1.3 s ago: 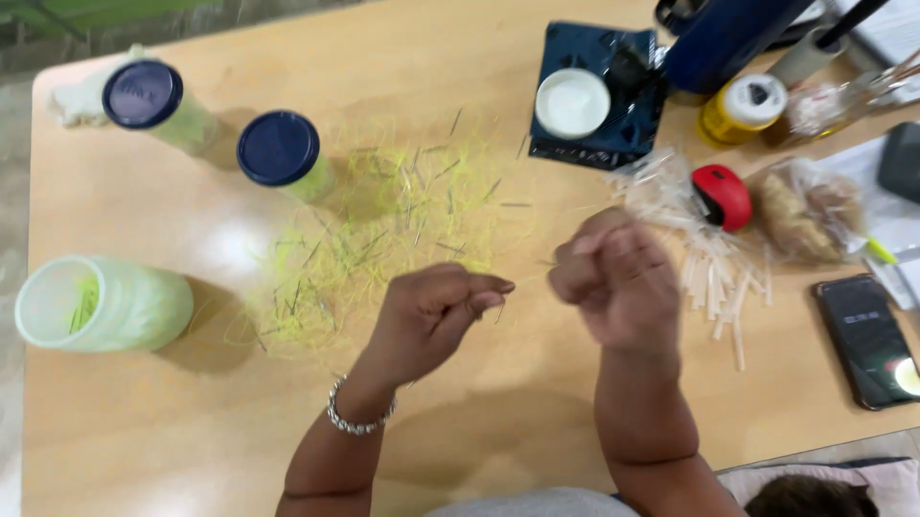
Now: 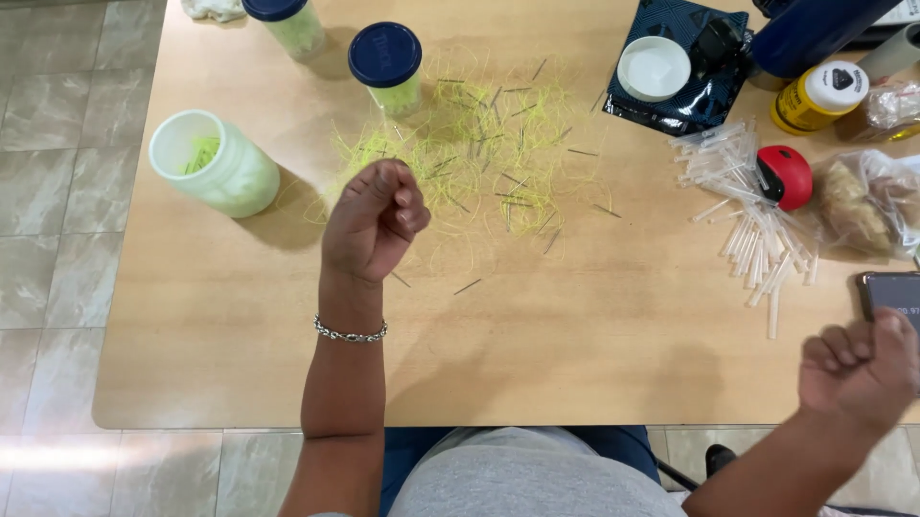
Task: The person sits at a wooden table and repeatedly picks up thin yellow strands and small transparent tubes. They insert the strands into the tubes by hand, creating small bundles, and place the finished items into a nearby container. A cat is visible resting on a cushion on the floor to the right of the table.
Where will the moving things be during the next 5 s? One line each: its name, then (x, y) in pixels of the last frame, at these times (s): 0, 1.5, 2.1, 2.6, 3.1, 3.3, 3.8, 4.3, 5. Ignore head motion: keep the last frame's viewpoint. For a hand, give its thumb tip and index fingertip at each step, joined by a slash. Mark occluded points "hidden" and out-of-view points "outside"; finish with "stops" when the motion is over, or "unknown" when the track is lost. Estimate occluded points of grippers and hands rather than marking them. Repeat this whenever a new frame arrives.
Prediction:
yellow thread with needle: (410, 194) (544, 244) (536, 229) (525, 211) (467, 179) (507, 216) (521, 226) (544, 254) (522, 226)
left hand: (395, 172)/(406, 180) (533, 255)/(549, 247) (535, 234)/(541, 199) (510, 218)/(534, 205) (463, 194)/(464, 170) (509, 224)/(511, 195) (521, 239)/(528, 220) (533, 275)/(544, 250) (525, 241)/(521, 198)
right hand: (885, 316)/(882, 320) (555, 238)/(549, 233) (543, 243)/(540, 239) (582, 257)/(573, 263) outside (759, 222)/(761, 189) (572, 232)/(564, 204) (553, 233)/(549, 232) (544, 258)/(540, 258)

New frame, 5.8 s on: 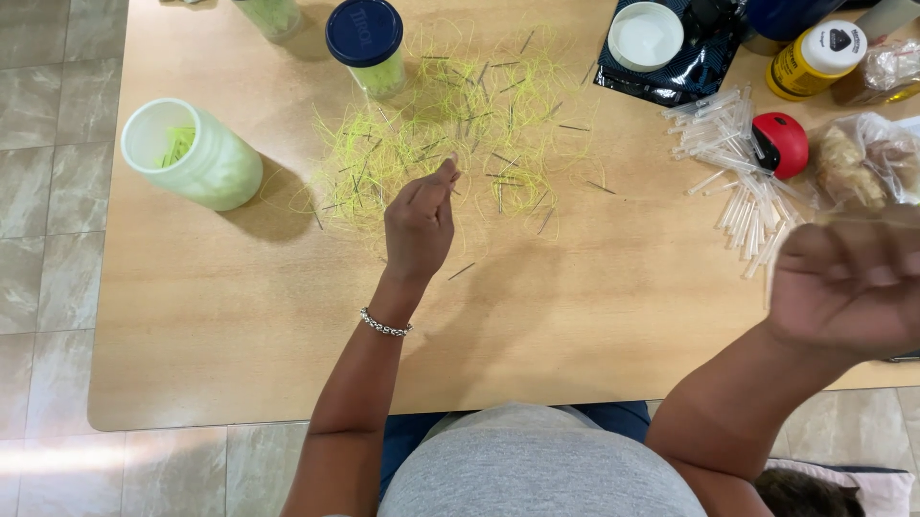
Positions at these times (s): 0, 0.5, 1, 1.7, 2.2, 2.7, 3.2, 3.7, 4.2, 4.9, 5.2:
yellow thread with needle: (456, 168) (522, 223) (551, 249) (541, 235) (552, 224) (473, 183) (548, 260) (555, 272) (542, 231) (516, 207) (528, 236)
left hand: (451, 186)/(454, 162) (523, 241)/(526, 201) (542, 281)/(555, 242) (543, 262)/(550, 216) (534, 234)/(562, 222) (471, 205)/(474, 182) (547, 279)/(561, 244) (546, 296)/(564, 261) (545, 259)/(548, 216) (502, 224)/(517, 208) (529, 255)/(535, 218)
right hand: outside (597, 225)/(590, 212) (557, 228)/(558, 232) (554, 242)/(552, 246) (581, 249)/(575, 252) (904, 279)/(907, 267) (577, 236)/(555, 225) (572, 241)/(567, 237) (553, 259)/(548, 260) (691, 294)/(683, 295) (606, 261)/(591, 261)

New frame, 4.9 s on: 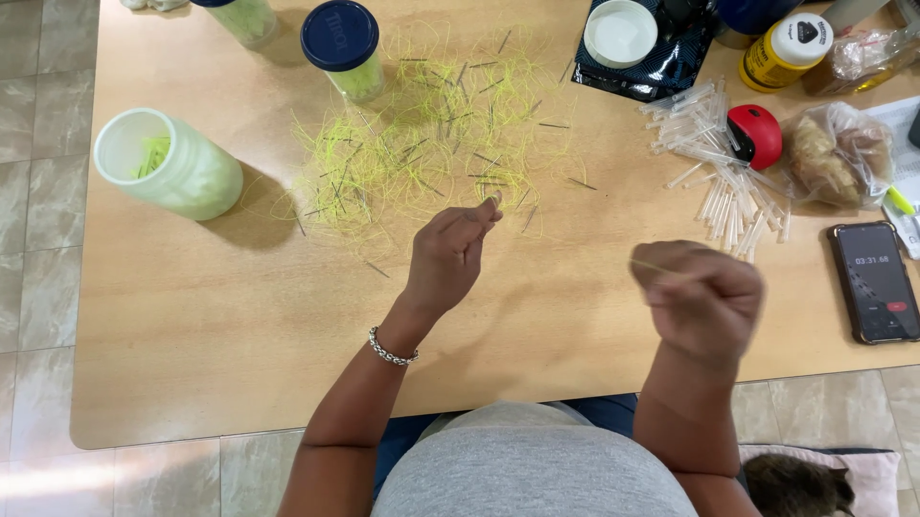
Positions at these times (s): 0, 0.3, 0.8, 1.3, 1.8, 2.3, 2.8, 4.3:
yellow thread with needle: (494, 205) (510, 234) (525, 270) (531, 263) (530, 241) (505, 231) (528, 269) (542, 248)
left hand: (483, 223)/(498, 206) (512, 253)/(516, 216) (520, 295)/(537, 261) (525, 290)/(539, 252) (519, 256)/(541, 241) (509, 254)/(511, 218) (523, 294)/(537, 261) (538, 261)/(536, 256)
right hand: (668, 285)/(659, 286) (585, 255)/(570, 256) (542, 265)/(531, 251) (537, 261)/(533, 257) (542, 268)/(532, 273) (581, 255)/(573, 248) (543, 254)/(535, 248) (540, 253)/(545, 257)

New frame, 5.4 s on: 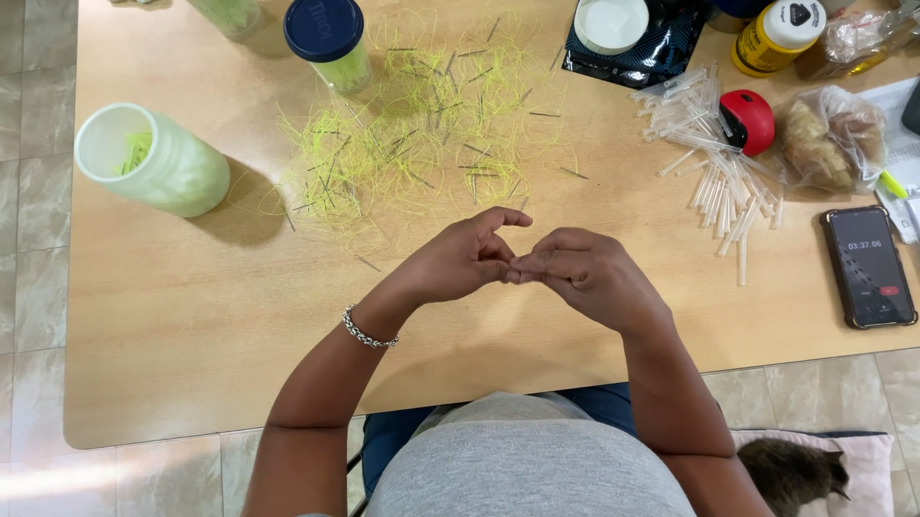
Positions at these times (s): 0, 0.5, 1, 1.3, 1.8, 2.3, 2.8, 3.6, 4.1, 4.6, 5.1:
yellow thread with needle: (515, 267) (562, 251) (577, 250) (611, 238) (699, 212) (694, 211) (675, 213) (548, 278) (552, 279) (550, 282) (563, 277)
small transparent tube: (676, 164) (676, 164) (676, 164) (676, 164) (690, 156) (633, 180) (629, 218) (536, 280) (541, 280) (544, 282) (553, 277)
left hand: (510, 272)/(528, 228) (558, 254)/(561, 251) (573, 252)/(575, 258) (607, 240)/(607, 243) (655, 179)/(668, 175) (619, 212)/(617, 212) (624, 222)/(628, 217) (536, 282)/(547, 271) stops
right hand: (523, 273)/(515, 266) (569, 247)/(566, 245) (582, 260)/(587, 239) (620, 241)/(620, 247) (699, 211)/(695, 212) (695, 208)/(693, 210) (680, 213)/(678, 214) (561, 272)/(558, 276) (562, 270)/(560, 273) (547, 286)/(547, 275) (567, 284)/(568, 259)

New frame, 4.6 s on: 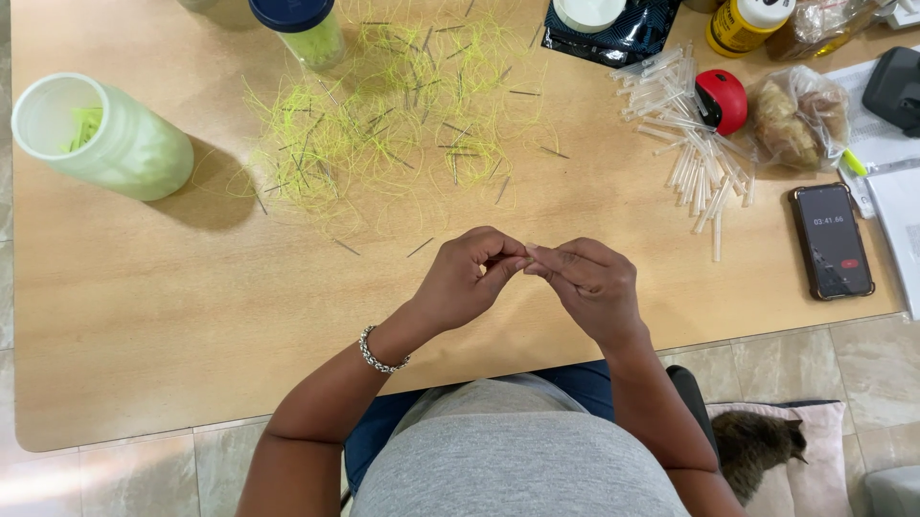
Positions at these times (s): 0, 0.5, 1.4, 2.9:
yellow thread with needle: (529, 258) (542, 253) (534, 270) (505, 235)
small transparent tube: (523, 258) (532, 253) (528, 268) (493, 242)
left hand: (522, 257)/(527, 258) (519, 253)/(528, 251) (525, 273)/(526, 272) (494, 249)/(512, 233)
right hand: (526, 262)/(526, 250) (546, 260)/(547, 234) (539, 275)/(533, 264) (514, 233)/(516, 232)

